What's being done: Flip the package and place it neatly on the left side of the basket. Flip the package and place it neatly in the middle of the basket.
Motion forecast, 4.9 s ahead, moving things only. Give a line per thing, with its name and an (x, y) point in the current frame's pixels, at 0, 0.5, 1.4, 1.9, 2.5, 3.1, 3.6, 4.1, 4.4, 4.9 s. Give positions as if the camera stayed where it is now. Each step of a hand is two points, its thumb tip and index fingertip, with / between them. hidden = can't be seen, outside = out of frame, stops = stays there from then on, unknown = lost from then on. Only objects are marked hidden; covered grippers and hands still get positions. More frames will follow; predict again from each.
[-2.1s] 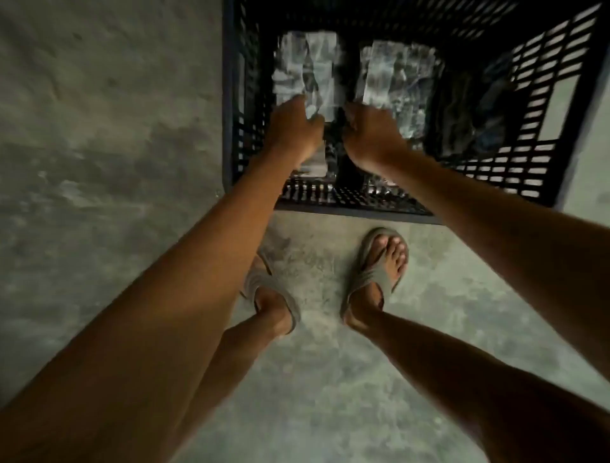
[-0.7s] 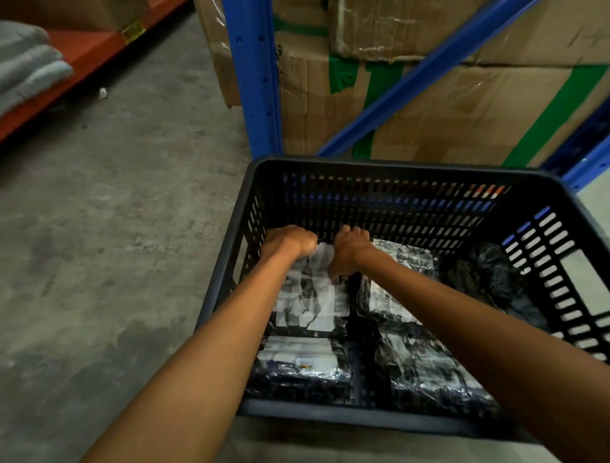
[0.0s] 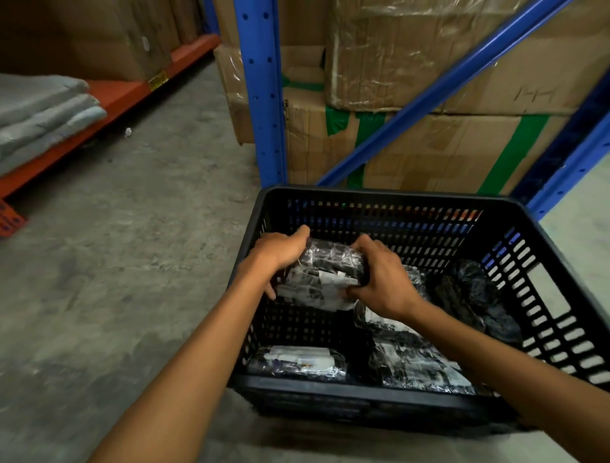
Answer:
black plastic-wrapped package with white label: (320, 275) (336, 235) (321, 275) (317, 280) (308, 284) (310, 289) (319, 319) stops
black plastic-wrapped package with white label: (398, 304) (398, 304) (398, 304) (398, 304) (398, 304) (398, 304) (391, 298) (391, 289) (381, 250) (362, 262)
left hand: (307, 223)/(279, 239) (307, 210)/(284, 211) (283, 275)/(280, 263) (285, 285)/(281, 269) (280, 292)/(282, 265) (284, 309)/(296, 291) (363, 271)/(354, 280) (361, 250)/(348, 267) (315, 218)/(329, 236) (330, 266)/(324, 255)
right hand: (339, 292)/(351, 255) (366, 213)/(364, 205) (328, 290)/(339, 282) (328, 299)/(352, 258) (322, 320)/(340, 264) (324, 336)/(327, 275) (407, 282)/(411, 287) (418, 258)/(414, 277) (449, 220)/(416, 246) (382, 251)/(393, 233)

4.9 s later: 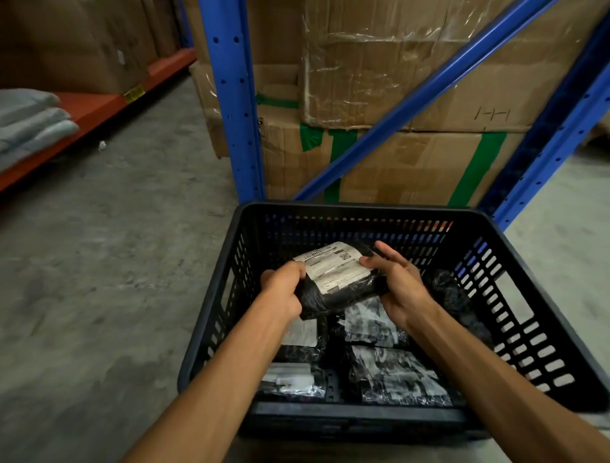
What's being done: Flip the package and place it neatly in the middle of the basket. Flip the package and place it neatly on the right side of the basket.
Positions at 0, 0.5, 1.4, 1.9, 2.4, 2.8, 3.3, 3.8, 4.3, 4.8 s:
black plastic-wrapped package with white label: (338, 277) (301, 279) (294, 328) stops
clear-wrapped black package with white label: (291, 381) (291, 381) (283, 380) (290, 380) (330, 297) (326, 291) (299, 270) (302, 286) (289, 283) (289, 283)
black plastic-wrapped package with white label: (372, 324) (372, 324) (372, 324) (372, 324) (372, 324) (372, 324) (372, 324) (372, 324) (382, 306) (383, 298)
left hand: (307, 281)/(303, 270) (285, 273)/(282, 258) (242, 379)/(248, 364) (246, 388)/(264, 376) (291, 230)/(291, 251) (306, 258)/(283, 262) (288, 247)/(270, 244) (310, 262)/(299, 254) (346, 328)/(351, 304) (335, 326)/(353, 288)
right hand: (358, 265)/(369, 245) (320, 287)/(334, 254) (327, 371)/(293, 357) (326, 397)/(292, 373) (371, 250)/(346, 264) (359, 264)/(348, 277) (318, 259)/(314, 265) (352, 267)/(353, 272) (401, 328)/(385, 294) (393, 326)/(383, 303)

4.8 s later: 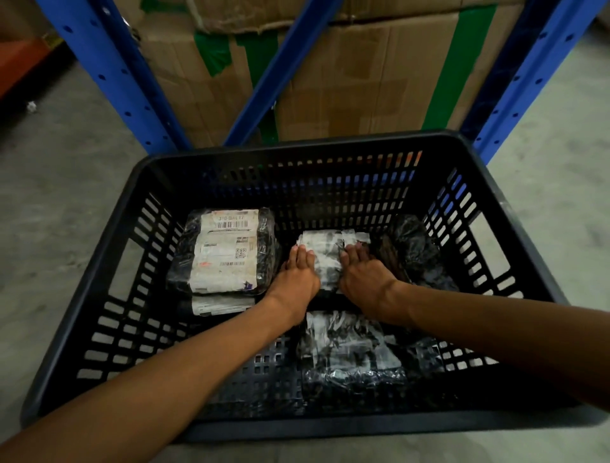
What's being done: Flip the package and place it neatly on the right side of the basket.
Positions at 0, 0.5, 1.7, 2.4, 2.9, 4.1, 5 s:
black plastic-wrapped package with white label: (330, 260) (341, 222) (319, 268) (299, 314) stops
black plastic-wrapped package with white label: (351, 355) (351, 355) (351, 355) (347, 356) (342, 353) (322, 257) (313, 280)
left hand: (288, 291)/(309, 247) (315, 166)/(301, 177) (303, 268)/(289, 241) (280, 384)/(311, 317) (299, 337)/(298, 335) (304, 280)/(282, 234) (441, 316)/(415, 310)
right hand: (355, 286)/(346, 260) (390, 163)/(362, 165) (336, 264)/(345, 234) (408, 344)/(365, 317) (408, 368)/(377, 352) (344, 276)/(355, 238) (433, 284)/(414, 277)

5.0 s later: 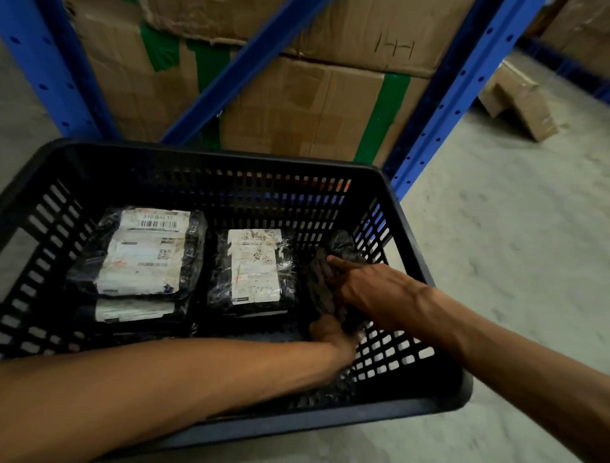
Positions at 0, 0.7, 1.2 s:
black bag package with large white label: (338, 282) (304, 244) (271, 223)
left hand: (357, 328)/(336, 323) (254, 244)/(258, 221) (227, 193)/(224, 217)
right hand: (352, 296)/(337, 290) (337, 169)/(329, 177) (285, 207)/(285, 194)

